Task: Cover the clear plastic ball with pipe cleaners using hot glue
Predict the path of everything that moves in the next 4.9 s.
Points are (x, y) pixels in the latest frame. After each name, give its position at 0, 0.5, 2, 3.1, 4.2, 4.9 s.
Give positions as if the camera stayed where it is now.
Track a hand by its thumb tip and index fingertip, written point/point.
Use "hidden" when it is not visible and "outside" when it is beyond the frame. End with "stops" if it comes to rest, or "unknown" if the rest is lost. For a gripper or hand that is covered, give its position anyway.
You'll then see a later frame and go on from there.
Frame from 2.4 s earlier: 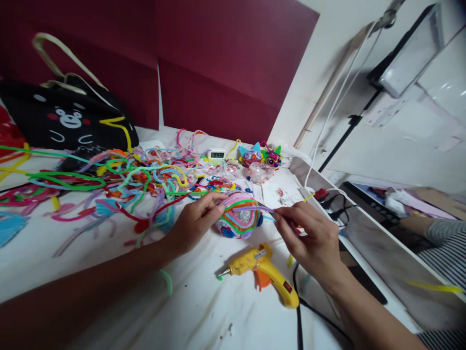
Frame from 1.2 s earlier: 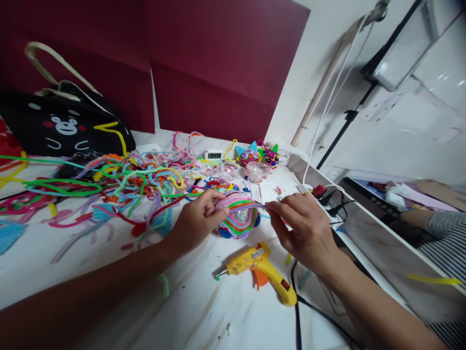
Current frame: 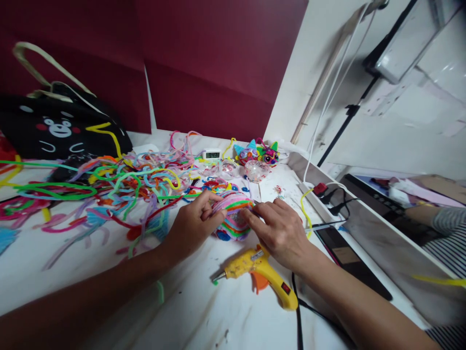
right hand: (249, 220)/(242, 214) (252, 218)/(242, 214) (245, 211)/(249, 198) (245, 214)/(246, 199) (244, 209)/(245, 195) (242, 209)/(244, 194)

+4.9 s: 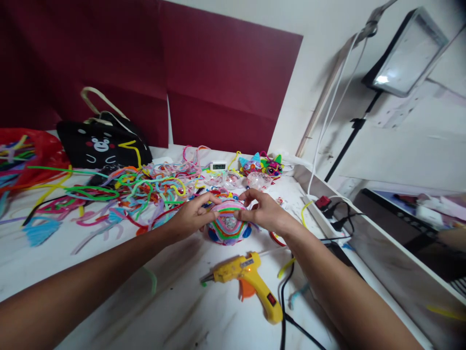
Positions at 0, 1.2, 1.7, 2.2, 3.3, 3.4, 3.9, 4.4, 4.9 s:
left hand: (220, 214)/(219, 207) (231, 212)/(239, 205) (229, 214)/(237, 206) (232, 213)/(237, 206) (214, 217)/(232, 202) (214, 218)/(231, 203) (218, 218)/(235, 208) (222, 214)/(238, 212) (222, 214)/(236, 217)

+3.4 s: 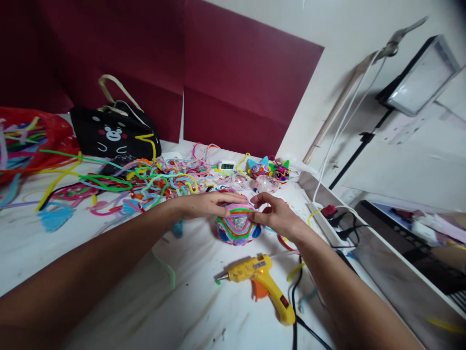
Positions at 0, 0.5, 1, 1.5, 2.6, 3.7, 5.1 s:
light purple pipe cleaner: (240, 214) (242, 214) (245, 214) (247, 214) (251, 213) (255, 213) (255, 212)
left hand: (231, 217)/(247, 204) (237, 218)/(252, 209) (241, 214)/(255, 214) (241, 214)/(253, 218) (242, 213)/(251, 215) stops
right hand: (249, 216)/(251, 205) (248, 218)/(252, 205) (252, 216)/(253, 205) (253, 215)/(255, 204) (260, 220)/(258, 221) (266, 219)/(268, 218) (276, 301)/(271, 286)

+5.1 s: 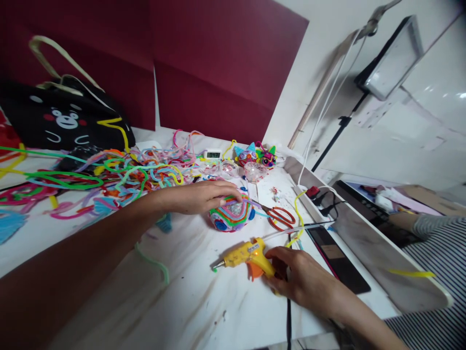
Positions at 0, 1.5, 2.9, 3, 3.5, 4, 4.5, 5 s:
yellow hot glue gun: (253, 257) (287, 222) (282, 223) (282, 224) (282, 223) (281, 224) (282, 227) (280, 223)
right hand: (270, 279)/(265, 267) (282, 238)/(288, 229) (279, 244)/(281, 239) (280, 246)/(280, 241) (278, 243)/(281, 247) (277, 245)/(279, 248) (277, 248)/(277, 248) (277, 242)/(277, 243)

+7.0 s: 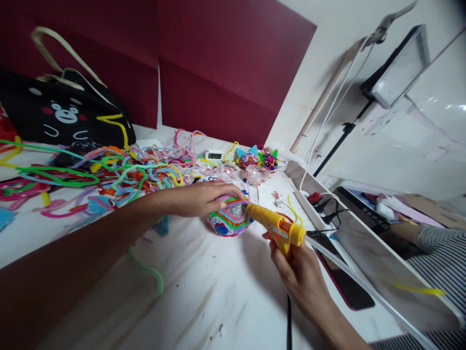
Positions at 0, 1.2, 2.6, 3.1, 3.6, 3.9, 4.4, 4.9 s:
yellow hot glue gun: (278, 227) (268, 234) (266, 239) (275, 234) (277, 235) (277, 234) (278, 237) (279, 239)
right hand: (274, 248)/(267, 242) (268, 256)/(263, 251) (267, 258)/(263, 245) (272, 255)/(271, 239) (272, 258)/(271, 238) (271, 256)/(270, 242) (271, 260)/(270, 241) (273, 262)/(272, 243)

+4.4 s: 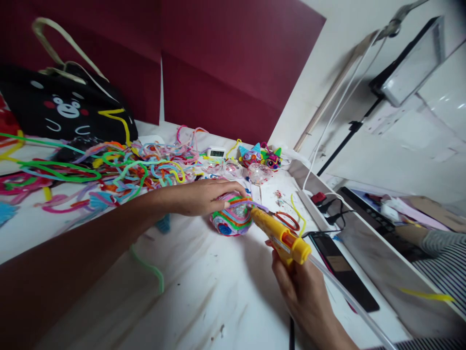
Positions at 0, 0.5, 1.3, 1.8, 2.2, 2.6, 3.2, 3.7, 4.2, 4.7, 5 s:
yellow hot glue gun: (282, 237) (283, 240) (282, 236) (284, 244) (289, 260) (270, 266) (262, 266) stops
left hand: (226, 203)/(246, 198) (226, 203)/(247, 200) (227, 202)/(247, 200) (230, 203)/(248, 202) (230, 204)/(247, 206) (235, 203)/(248, 208) (233, 204)/(249, 206) (232, 204)/(248, 204) (231, 204)/(248, 202) (230, 206)/(247, 208) (231, 206)/(248, 209)
right hand: (274, 260)/(273, 241) (276, 263)/(275, 243) (274, 258)/(271, 245) (276, 267)/(275, 251) (282, 278)/(279, 279) (264, 292)/(267, 292) (255, 212)/(260, 209) (249, 204)/(254, 207) (248, 207)/(256, 208) stops

